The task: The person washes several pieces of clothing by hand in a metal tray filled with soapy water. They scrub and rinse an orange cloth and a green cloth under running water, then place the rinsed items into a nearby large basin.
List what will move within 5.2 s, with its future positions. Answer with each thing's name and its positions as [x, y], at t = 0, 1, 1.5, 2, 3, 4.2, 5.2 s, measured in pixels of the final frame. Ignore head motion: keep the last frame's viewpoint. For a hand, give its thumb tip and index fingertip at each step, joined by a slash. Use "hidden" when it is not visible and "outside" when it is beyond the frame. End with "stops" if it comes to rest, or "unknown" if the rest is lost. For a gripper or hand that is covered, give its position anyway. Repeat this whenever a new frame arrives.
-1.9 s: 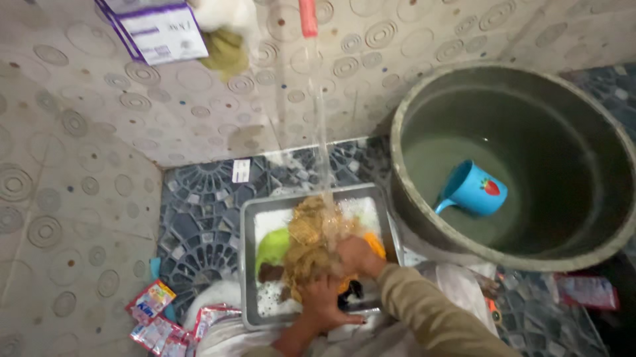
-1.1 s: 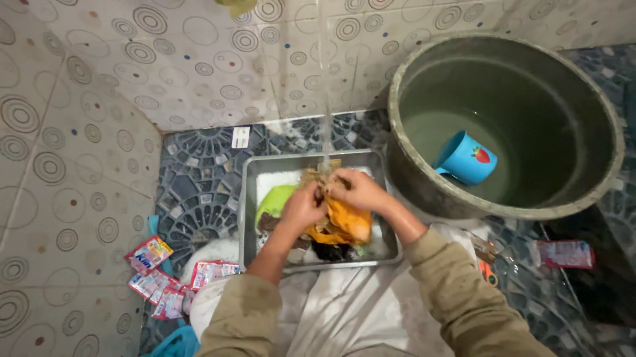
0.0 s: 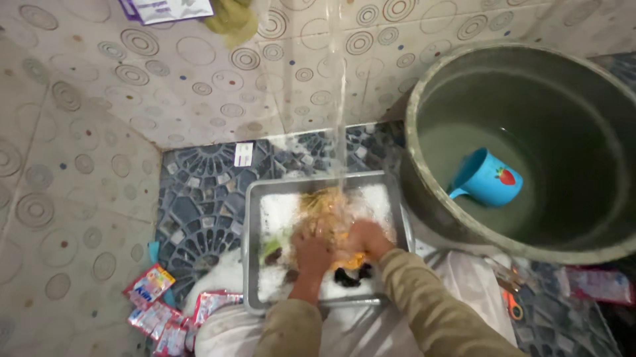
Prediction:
orange garment with elastic waistband: hidden hidden [332, 194] [332, 194] [335, 234] [327, 203] [349, 213]
orange cloth: [350, 258] [352, 278] [357, 276] [346, 276] [346, 276] [344, 259] [341, 328]
lime green cloth: [272, 246] [272, 246] hidden hidden [371, 268] [328, 235] [345, 228]
tan textured cloth: [320, 213] [304, 239] [294, 236] [293, 234] [287, 259] [280, 250] [272, 265]
dark brown-black cloth: [273, 258] hidden hidden hidden [364, 253] hidden [368, 236]
left hand: [340, 267]/[325, 236] [337, 253]/[319, 211] [331, 278]/[323, 233] [317, 242]/[318, 221] [323, 252]/[320, 232] [324, 259]/[320, 253] [329, 231]/[313, 230]
right hand: [345, 255]/[350, 226] [323, 222]/[318, 211] [338, 262]/[341, 243] [345, 236]/[351, 202] [364, 240]/[351, 223] [352, 247]/[348, 233] [371, 235]/[368, 223]

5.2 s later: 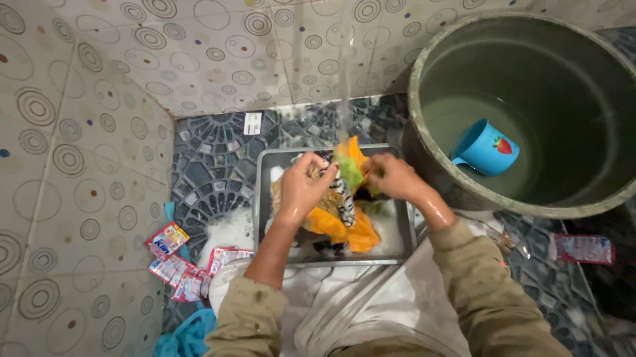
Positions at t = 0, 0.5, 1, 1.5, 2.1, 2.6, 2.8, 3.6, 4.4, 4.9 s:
orange garment with elastic waistband: [352, 157] [321, 170] [321, 170] [321, 170] [321, 170] [321, 170] [321, 170] [321, 170] [343, 172] [345, 135]
orange cloth: [342, 228] [335, 226] [332, 218] [326, 259] stops
lime green cloth: [348, 173] [355, 182] [355, 182] [366, 206] [340, 195] [354, 203] [370, 192] [372, 188] [358, 243] [358, 243]
black and white striped cloth: [342, 196] [320, 161] [320, 161] [320, 161] [320, 161] [320, 161] hidden hidden hidden hidden
dark brown-black cloth: [369, 188] [308, 191] [323, 187] [346, 182] [352, 174] [351, 160] [395, 135] hidden hidden hidden
left hand: [334, 169]/[319, 169] [332, 251]/[328, 203] [321, 216]/[325, 207] [344, 211]/[342, 198] [308, 137]/[311, 131] [333, 169]/[341, 165] [362, 208]/[350, 186] [327, 210]/[317, 206] [324, 155]/[318, 151] [301, 75]/[306, 76]
right hand: [372, 180]/[370, 170] [355, 232]/[346, 205] [359, 241]/[356, 228] [354, 180]/[350, 174] [348, 188]/[347, 169] [354, 152]/[352, 151] [404, 138]/[406, 118] [359, 224]/[362, 220] [354, 166]/[353, 153] [380, 95]/[381, 57]

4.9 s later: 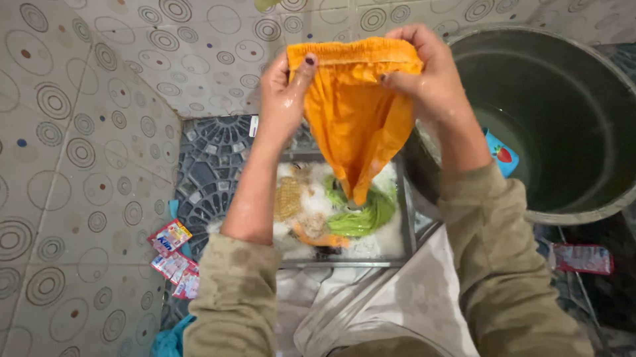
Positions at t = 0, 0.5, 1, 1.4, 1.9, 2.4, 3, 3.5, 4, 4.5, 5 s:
orange garment with elastic waistband: [354, 107] [345, 161] [339, 151] [353, 173] [333, 183] [344, 156] [336, 150] [349, 152] [340, 150] [358, 153] [344, 174]
left hand: [311, 62]/[315, 64] [320, 138]/[336, 145] [334, 131]/[344, 137] [355, 158]/[345, 159] [323, 120]/[337, 130] [312, 114]/[333, 115] [328, 122]/[340, 128] [330, 126]/[345, 137] [327, 122]/[327, 123] [326, 119]/[324, 110] [323, 110]/[323, 114]
right hand: [384, 82]/[387, 46] [338, 145]/[340, 132] [336, 137]/[345, 141] [348, 136]/[341, 132] [325, 158]/[328, 152] [344, 160]/[339, 116] [333, 140]/[334, 137] [347, 137]/[339, 122] [350, 145]/[349, 136] [370, 138]/[359, 117] [337, 157]/[333, 155]

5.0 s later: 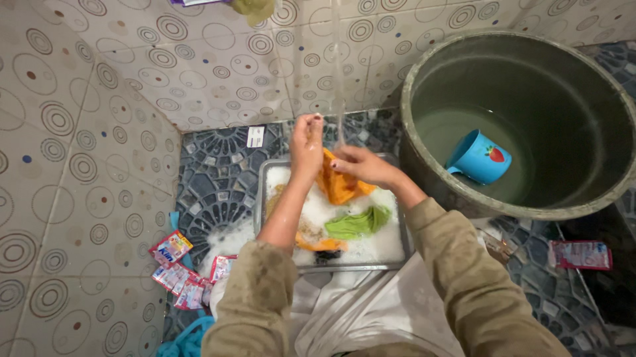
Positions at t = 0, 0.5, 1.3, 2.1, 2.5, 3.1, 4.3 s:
orange garment with elastic waistband: [341, 179] [359, 144] [319, 136] [346, 164] [338, 158] [347, 170] [330, 152]
left hand: [319, 120]/[320, 124] [328, 128]/[329, 126] [296, 115]/[324, 120] [334, 151]/[326, 143] [327, 126]/[335, 124] [321, 136]/[325, 135] [329, 129]/[339, 127]
right hand: [335, 164]/[332, 163] [386, 96]/[389, 105] [313, 158]/[320, 157] [340, 145]/[339, 127] [329, 164]/[333, 165] [344, 135]/[341, 125] [336, 150]/[336, 148]

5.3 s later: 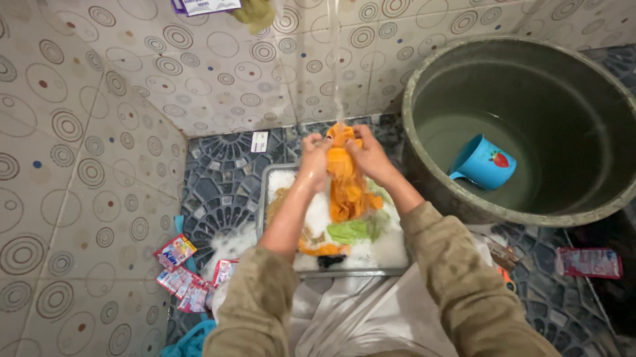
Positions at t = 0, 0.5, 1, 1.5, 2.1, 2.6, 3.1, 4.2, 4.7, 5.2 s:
orange garment with elastic waistband: [345, 175] [352, 157] [340, 171] [333, 149] [343, 174] [343, 163] [342, 184] [352, 176] [340, 173] [349, 168]
left hand: [329, 140]/[323, 137] [318, 136]/[323, 127] [331, 128]/[326, 116] [318, 130]/[337, 132] [318, 146]/[335, 150] [335, 155]/[330, 152] [321, 130]/[334, 134] [346, 165]/[341, 166] [326, 136]/[346, 143] [337, 153]/[339, 157]
right hand: [346, 145]/[347, 133] [373, 122]/[369, 116] [338, 149]/[345, 103] [322, 171]/[324, 172] [347, 161]/[343, 144] [352, 158]/[348, 139] [332, 146]/[340, 145] [361, 147]/[340, 161] [325, 176]/[332, 177] [355, 142]/[343, 148]

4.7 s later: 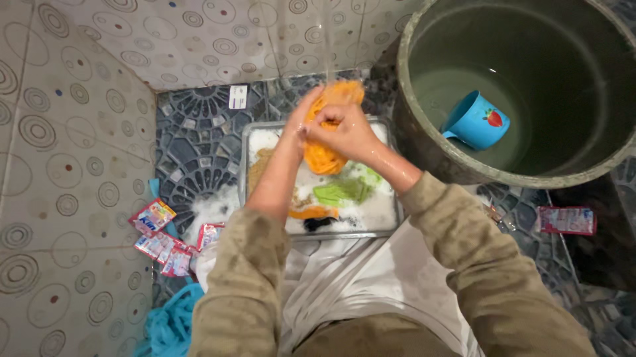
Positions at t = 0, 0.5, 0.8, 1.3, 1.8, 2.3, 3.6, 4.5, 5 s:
orange garment with elastic waistband: [328, 129] [337, 123] [323, 136] [328, 124] [328, 118] [327, 113] [335, 119] [314, 109] [319, 118]
left hand: [312, 87]/[334, 95] [324, 107]/[326, 111] [298, 94]/[315, 95] [303, 73]/[303, 57] [319, 78]/[320, 64] [313, 80]/[314, 85] [302, 54]/[323, 70] [342, 107]/[330, 110] [317, 74]/[324, 70]
right hand: [312, 131]/[319, 133] [344, 94]/[331, 102] [308, 129]/[316, 104] [345, 104]/[334, 90] [335, 74]/[329, 42] [331, 80]/[333, 88] [320, 103]/[320, 46] [344, 87]/[328, 87] [327, 92]/[325, 104]

